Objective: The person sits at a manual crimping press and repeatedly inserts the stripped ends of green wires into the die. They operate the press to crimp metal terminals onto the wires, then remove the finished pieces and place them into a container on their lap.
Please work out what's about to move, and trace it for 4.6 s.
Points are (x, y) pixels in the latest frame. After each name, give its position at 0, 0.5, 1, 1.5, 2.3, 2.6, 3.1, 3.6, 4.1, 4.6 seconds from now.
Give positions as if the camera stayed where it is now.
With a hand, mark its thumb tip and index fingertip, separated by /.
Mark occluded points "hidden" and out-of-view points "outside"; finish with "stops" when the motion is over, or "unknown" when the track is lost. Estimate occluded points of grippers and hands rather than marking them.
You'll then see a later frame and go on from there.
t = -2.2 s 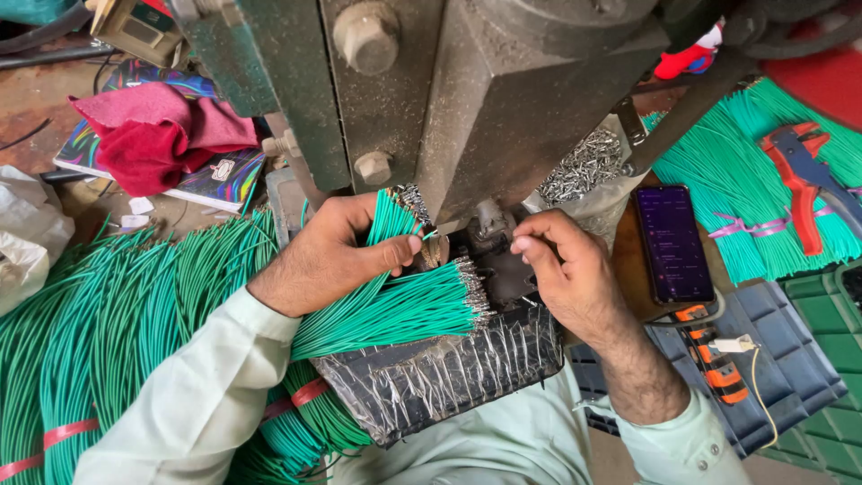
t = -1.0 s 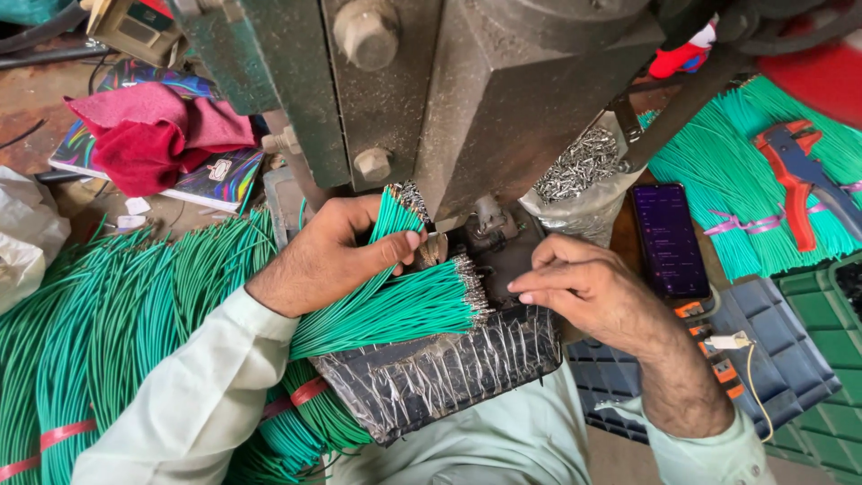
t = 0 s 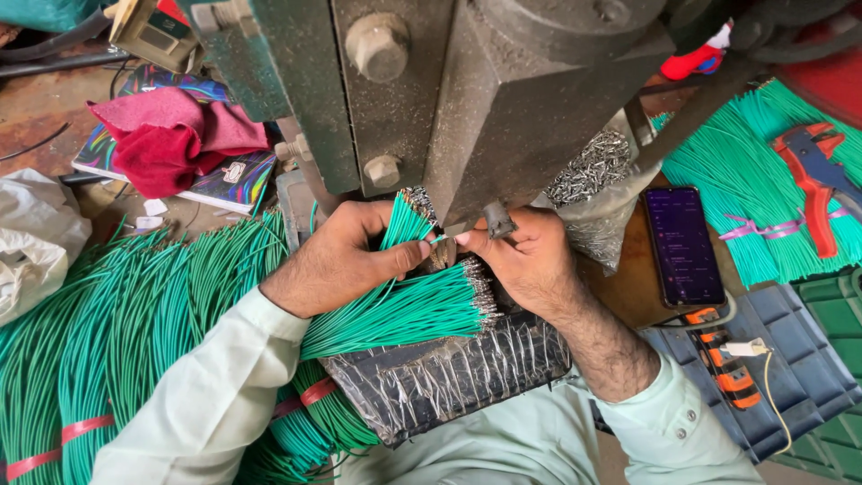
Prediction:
single green wire: (436, 240) (450, 257) hidden hidden hidden hidden hidden hidden hidden hidden
left hand: (425, 254)/(424, 256) (434, 271)/(430, 243) (430, 249)/(426, 252) (423, 244)/(422, 249) (426, 250)/(423, 252) (425, 248)/(424, 250) (420, 245)/(421, 251) (426, 259)/(425, 245) (423, 255)/(423, 252) (420, 245)/(418, 251)
right hand: (466, 238)/(476, 242) (499, 238)/(493, 233) (594, 158)/(593, 149) (555, 258)/(539, 246) (514, 282)/(506, 259) (539, 250)/(526, 238) (467, 237)/(473, 237) (488, 260)/(480, 250) (515, 258)/(515, 251) (464, 237)/(471, 240)

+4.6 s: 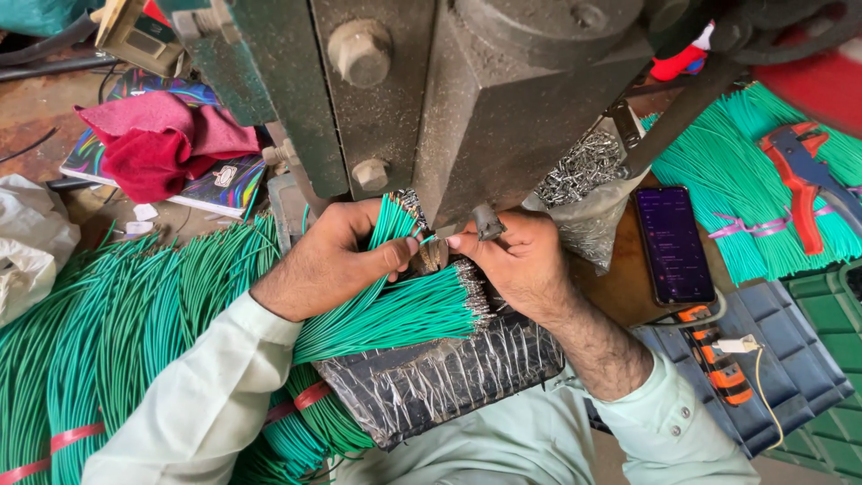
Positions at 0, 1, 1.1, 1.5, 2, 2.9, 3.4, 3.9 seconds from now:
right hand: (457, 241)/(464, 243) (516, 247)/(507, 238) (507, 239)/(500, 230) (457, 241)/(461, 241) (495, 271)/(486, 259) (455, 242)/(462, 242) (504, 273)/(491, 262) (508, 281)/(510, 272)

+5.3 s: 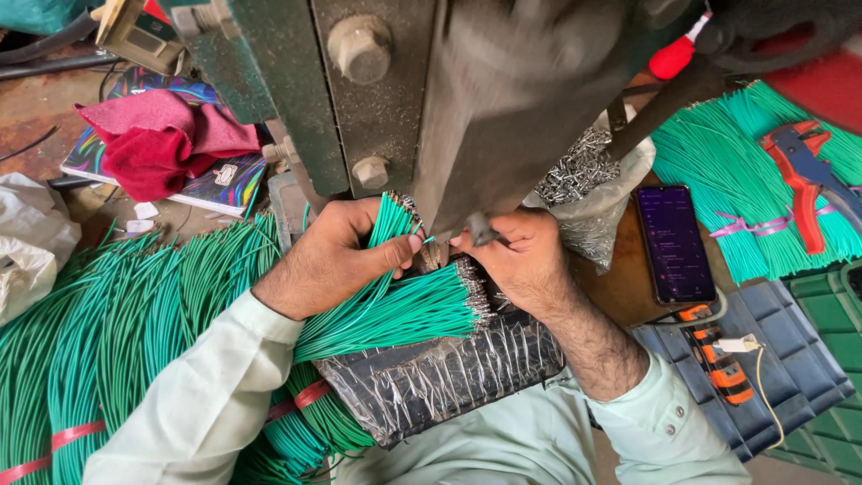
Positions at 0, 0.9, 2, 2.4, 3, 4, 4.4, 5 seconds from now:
right hand: (458, 238)/(464, 238) (521, 269)/(521, 262) (465, 237)/(460, 233) (459, 234)/(464, 237) (461, 236)/(461, 242) (512, 236)/(505, 231) (464, 235)/(464, 231) (456, 247)/(450, 239)

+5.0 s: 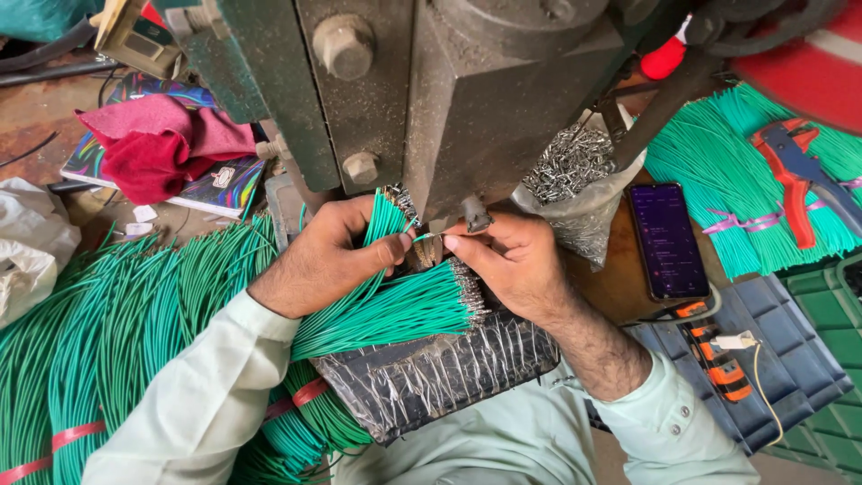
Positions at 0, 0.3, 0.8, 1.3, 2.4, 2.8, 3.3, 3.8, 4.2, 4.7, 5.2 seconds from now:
right hand: (455, 245)/(449, 237) (503, 281)/(499, 270) (482, 232)/(474, 222) (454, 231)/(451, 229) (458, 231)/(459, 230) (454, 237)/(459, 239) (523, 290)/(520, 273) (459, 235)/(460, 232) (452, 238)/(456, 240) (512, 289)/(507, 279) (456, 236)/(456, 232)

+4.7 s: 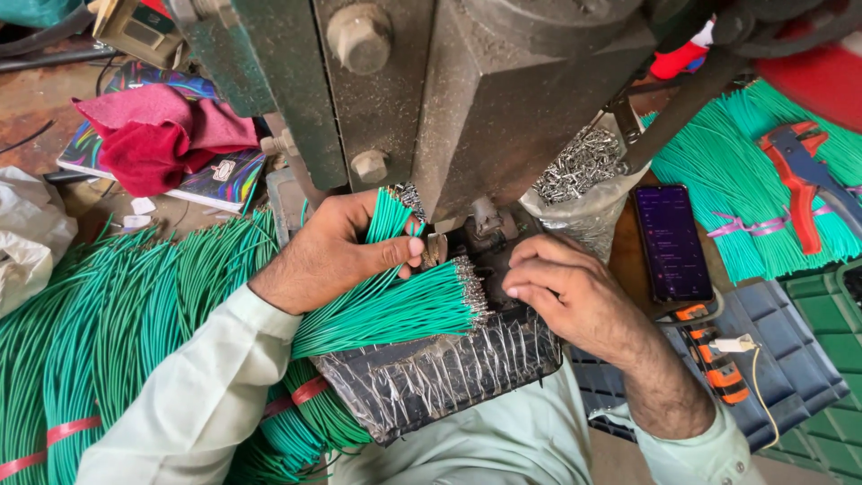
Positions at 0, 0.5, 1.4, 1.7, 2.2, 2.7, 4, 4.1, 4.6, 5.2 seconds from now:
pinch of metal terminals: hidden hidden (582, 167) (551, 229) (503, 279) stops
left hand: (418, 249)/(413, 251) (410, 242)/(411, 253) (424, 259)/(422, 240) (424, 257)/(421, 241) (417, 247)/(417, 247) (418, 245)/(414, 251) (410, 235)/(410, 247) stops
right hand: (516, 291)/(511, 280) (460, 237)/(459, 233) (588, 164)/(580, 157) (555, 219)/(547, 214) (556, 248)/(542, 239) (520, 269)/(509, 262) (466, 252)/(459, 245) (492, 260)/(485, 248) (479, 239)/(473, 225) (457, 233)/(460, 234)

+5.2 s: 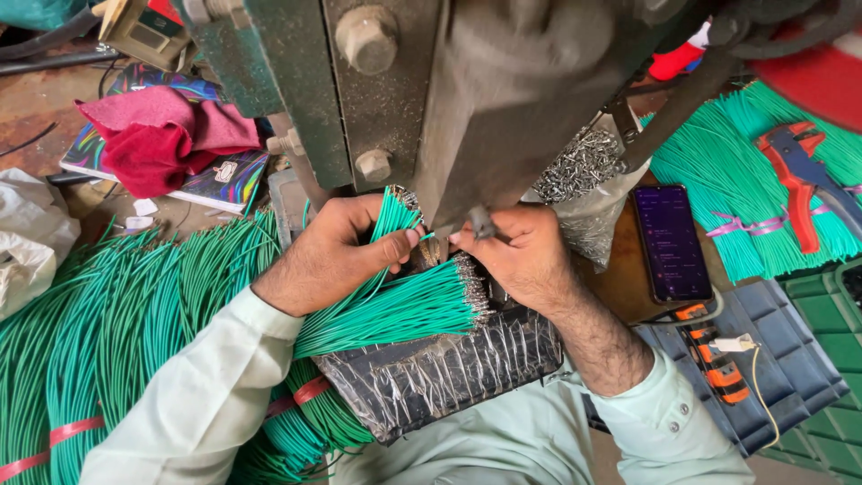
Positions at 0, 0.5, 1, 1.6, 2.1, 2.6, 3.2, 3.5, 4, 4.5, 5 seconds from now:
single green wire: hidden hidden hidden hidden hidden (422, 238) (433, 247) (438, 252) hidden hidden hidden
right hand: (459, 235)/(462, 236) (527, 283)/(526, 273) (527, 244)/(515, 236) (454, 240)/(462, 244) (498, 281)/(498, 262) (494, 239)/(483, 232) (464, 233)/(462, 233) (483, 257)/(472, 248) (504, 240)/(498, 233) (459, 235)/(463, 237) (484, 262)/(476, 249)

